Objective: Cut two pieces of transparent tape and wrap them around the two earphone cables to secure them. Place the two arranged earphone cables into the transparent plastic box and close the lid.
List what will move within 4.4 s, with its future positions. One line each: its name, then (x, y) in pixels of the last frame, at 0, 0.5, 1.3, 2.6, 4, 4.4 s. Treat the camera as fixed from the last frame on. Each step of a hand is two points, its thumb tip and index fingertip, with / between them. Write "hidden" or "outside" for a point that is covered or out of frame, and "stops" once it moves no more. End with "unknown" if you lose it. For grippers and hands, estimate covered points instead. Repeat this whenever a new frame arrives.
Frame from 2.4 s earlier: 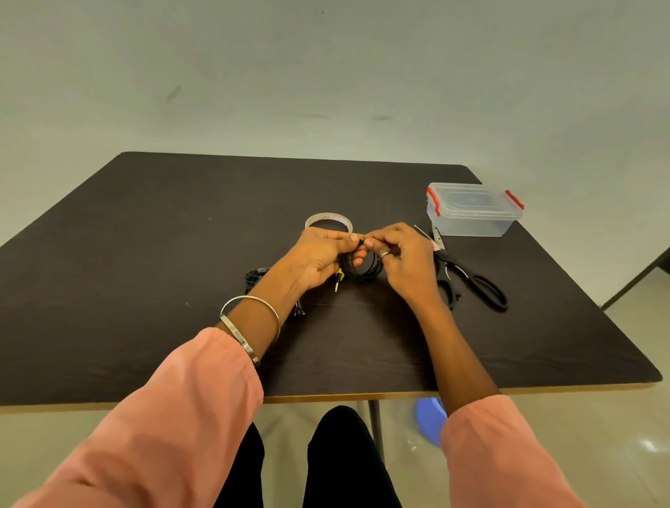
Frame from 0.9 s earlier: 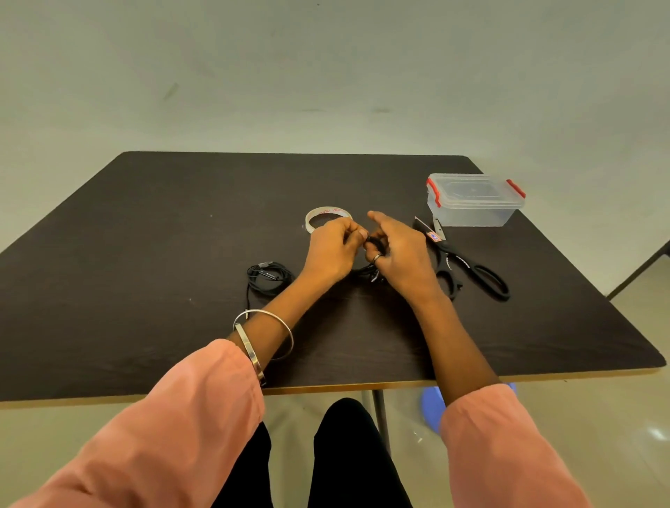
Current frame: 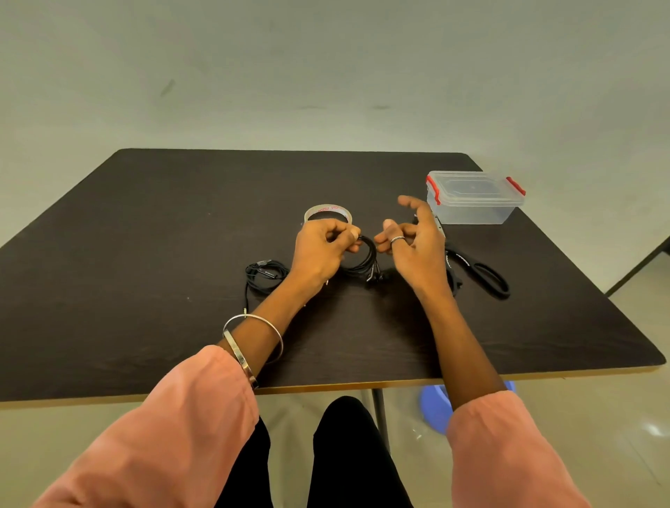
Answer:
black earphones with yellow-tagged plug: (360, 259) (360, 258) (361, 267) (354, 266) (358, 288) (358, 288)
left hand: (351, 232)/(358, 233) (360, 234)/(358, 223) (359, 242)/(356, 233) (348, 237)/(349, 233) (299, 211)/(303, 215) (381, 186)/(384, 187)
right hand: (389, 219)/(399, 199) (373, 227)/(387, 206) (369, 240)/(377, 193) (363, 252)/(358, 240) (398, 245)/(387, 247) (497, 182)/(495, 179)

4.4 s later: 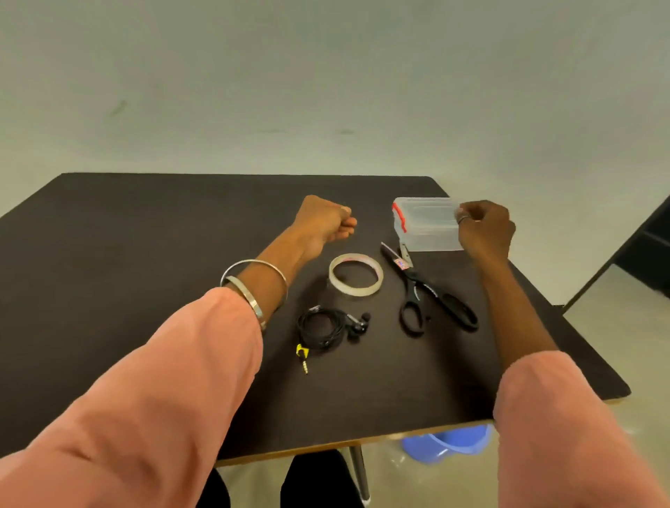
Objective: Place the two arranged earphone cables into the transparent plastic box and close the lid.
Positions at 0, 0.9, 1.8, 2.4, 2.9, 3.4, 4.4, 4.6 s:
black earphones with yellow-tagged plug: (322, 328) (322, 328) (322, 328) (322, 328) (322, 328) (322, 328) (318, 321) (304, 306)
clear plastic box with red latches: (431, 231) (345, 202) (249, 257) (227, 261) (227, 255) stops
clear plastic lid: (429, 214) (344, 180) (240, 236) (213, 239) (286, 185) (290, 233) (282, 239) (282, 239)
left hand: (346, 215)/(350, 216) (302, 173)/(299, 175) (177, 241)/(191, 252) (206, 279)/(160, 214) (201, 280)/(156, 219) (200, 282)/(165, 218) (218, 307)/(221, 299) (214, 287)/(212, 288)
right hand: (461, 211)/(460, 207) (379, 188)/(388, 189) (311, 241)/(307, 251) (265, 263)/(262, 234) (333, 192)/(323, 204) (330, 229)/(337, 240) (313, 299)/(308, 297) (304, 285)/(296, 282)

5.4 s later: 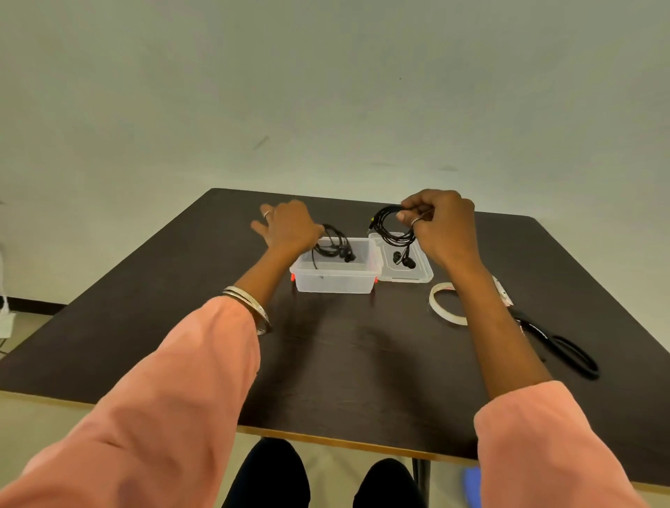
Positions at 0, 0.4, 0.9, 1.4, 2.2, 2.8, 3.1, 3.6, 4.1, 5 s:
black earphones with yellow-tagged plug: (395, 227) (386, 239) (368, 222) (343, 254) (347, 260) (351, 261) (351, 261) (351, 261) (351, 261) hidden
plain black earphones: (331, 243) (333, 258) (328, 263) (321, 266) (321, 266) (321, 266) (321, 266) (321, 266) (321, 266) hidden
clear plastic lid: (403, 260) (403, 260) (403, 260) (403, 260) (403, 260) (403, 260) (403, 252) (410, 196) (340, 222) (332, 251)
left hand: (316, 230)/(303, 232) (317, 248)/(298, 238) (305, 251)/(302, 240) (299, 241)/(295, 233) (296, 238)/(297, 234) (340, 207)/(344, 211) (378, 217)/(369, 231) (379, 153)/(378, 176) (312, 216)/(309, 221) (295, 238)/(294, 250)
right hand: (401, 212)/(402, 203) (391, 224)/(392, 216) (376, 211)/(375, 201) (355, 252)/(354, 243) (355, 245)/(371, 241) (423, 243)/(426, 248) (420, 263)/(427, 257) (432, 205)/(436, 183) (364, 250)/(355, 233) (371, 255)/(374, 249)

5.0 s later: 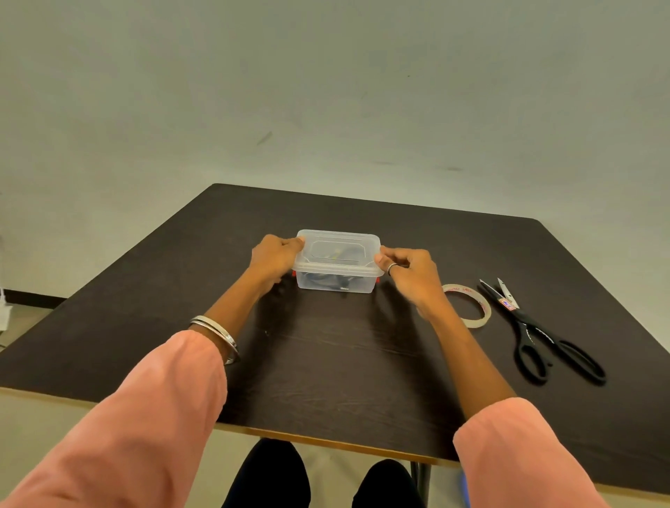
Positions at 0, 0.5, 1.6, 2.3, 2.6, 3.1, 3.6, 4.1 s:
clear plastic box with red latches: (337, 271) (336, 272) (388, 252) (540, 262) (543, 267) stops
clear plastic lid: (338, 250) (336, 251) (391, 231) (547, 243) (548, 249) stops
roll of transparent tape: (464, 306) (464, 306) (464, 306) (464, 306) (464, 306) (468, 306) (539, 328) (570, 337)
black-handled scissors: (531, 328) (531, 328) (531, 328) (531, 328) (531, 328) (536, 329) (627, 362) (647, 372)
left hand: (300, 236)/(298, 248) (301, 239)/(293, 251) (340, 211)/(349, 225) (498, 199)/(493, 233) (515, 222)/(489, 231) (475, 326)/(452, 276) (556, 347)/(512, 279) (586, 362)/(540, 289)
right hand: (377, 255)/(379, 248) (374, 262)/(385, 253) (423, 237)/(426, 232) (585, 253)/(597, 250) (599, 257)/(611, 257) (494, 312)/(518, 308) (585, 335)/(604, 337) (604, 340)/(618, 345)

